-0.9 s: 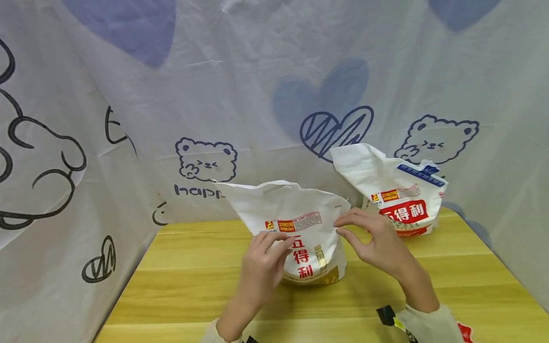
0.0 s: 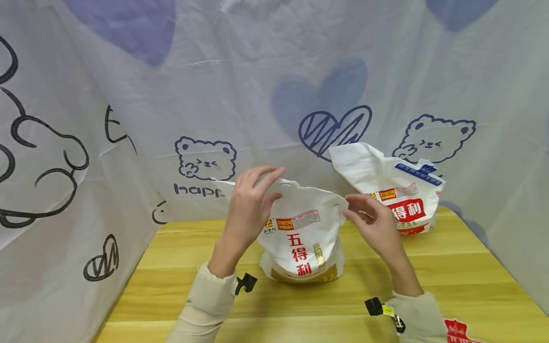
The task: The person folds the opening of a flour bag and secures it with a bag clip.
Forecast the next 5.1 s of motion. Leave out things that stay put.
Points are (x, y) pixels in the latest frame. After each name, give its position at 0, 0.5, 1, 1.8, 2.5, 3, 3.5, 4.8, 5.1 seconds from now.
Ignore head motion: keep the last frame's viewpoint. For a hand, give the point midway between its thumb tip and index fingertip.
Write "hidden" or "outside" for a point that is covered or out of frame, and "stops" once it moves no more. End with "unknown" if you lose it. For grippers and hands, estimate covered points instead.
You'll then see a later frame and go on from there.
left hand: (281, 182) (286, 187) (283, 181) (287, 189) (280, 189) (270, 187) (267, 190) (264, 196) (262, 196)
right hand: (340, 203) (340, 207) (342, 207) (332, 209) stops

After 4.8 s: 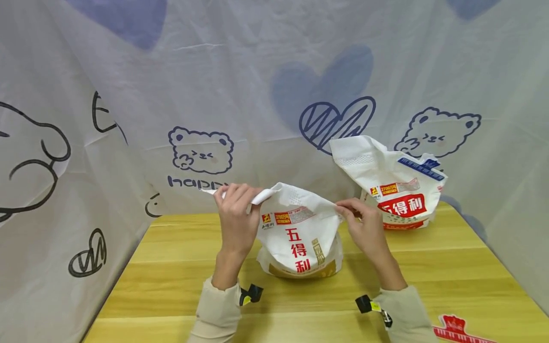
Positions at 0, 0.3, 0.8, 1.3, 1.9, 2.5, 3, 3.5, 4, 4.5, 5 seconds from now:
red and white bag clip: (456, 332) (456, 332) (456, 332) (456, 332) (456, 332) (456, 332) (456, 332) (456, 332) (456, 332) (456, 332) (435, 329)
right hand: (332, 205) (333, 206) (335, 207) (346, 217) (358, 236) (372, 251) (384, 268) (393, 286) (408, 301) (417, 309) (426, 313)

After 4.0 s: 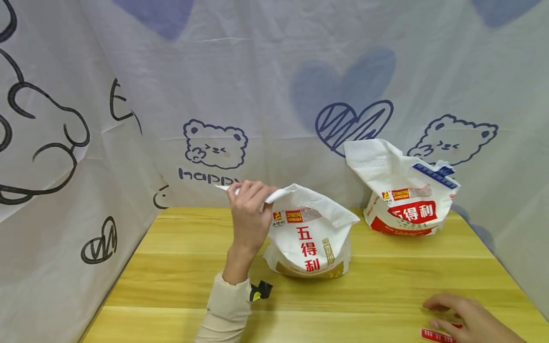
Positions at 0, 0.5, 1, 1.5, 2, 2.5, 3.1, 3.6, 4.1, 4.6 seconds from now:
red and white bag clip: (442, 335) (442, 335) (452, 334) (452, 335) (450, 333) (451, 331) (449, 330) (452, 328) (461, 317) (463, 309)
right hand: (414, 307) (423, 315) (431, 320) (433, 320) (437, 318) (439, 315) (441, 317) (445, 317) (452, 303) (449, 293)

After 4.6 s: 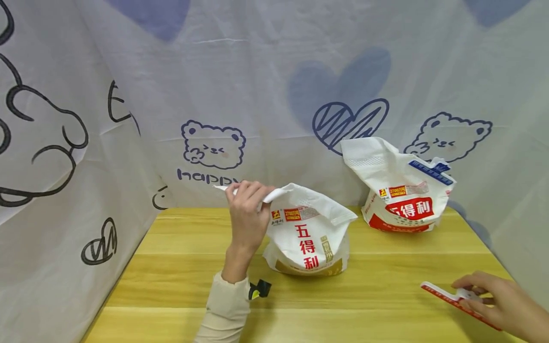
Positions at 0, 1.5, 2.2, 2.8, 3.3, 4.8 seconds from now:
red and white bag clip: (459, 301) (451, 253) (456, 237) (453, 225) (447, 212) (430, 192)
right hand: (446, 289) (442, 245) (449, 227) (450, 212) (449, 204) (435, 191)

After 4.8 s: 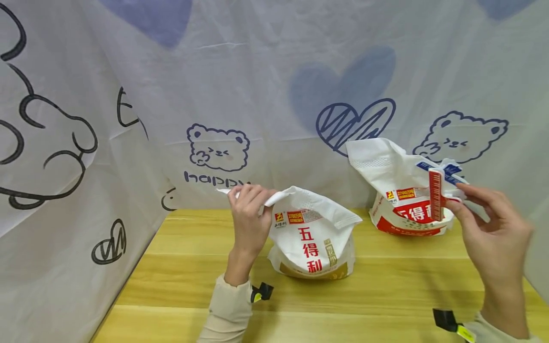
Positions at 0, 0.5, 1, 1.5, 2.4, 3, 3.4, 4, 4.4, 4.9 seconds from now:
red and white bag clip: (438, 195) (423, 196) (411, 196) (401, 197) (381, 193) (372, 191) (365, 188) (357, 189) (351, 191) (346, 192)
right hand: (443, 195) (430, 195) (419, 193) (407, 195) (385, 189) (376, 186) (368, 184) (359, 183) (352, 184) (347, 185)

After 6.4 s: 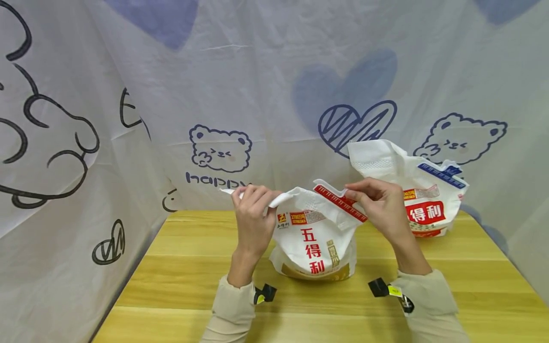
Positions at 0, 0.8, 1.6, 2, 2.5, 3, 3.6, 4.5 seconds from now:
red and white bag clip: (341, 201) (333, 203) (327, 204) stops
right hand: (343, 190) (334, 193) (326, 195) (324, 197) (322, 199) (323, 199) (325, 199) (333, 204)

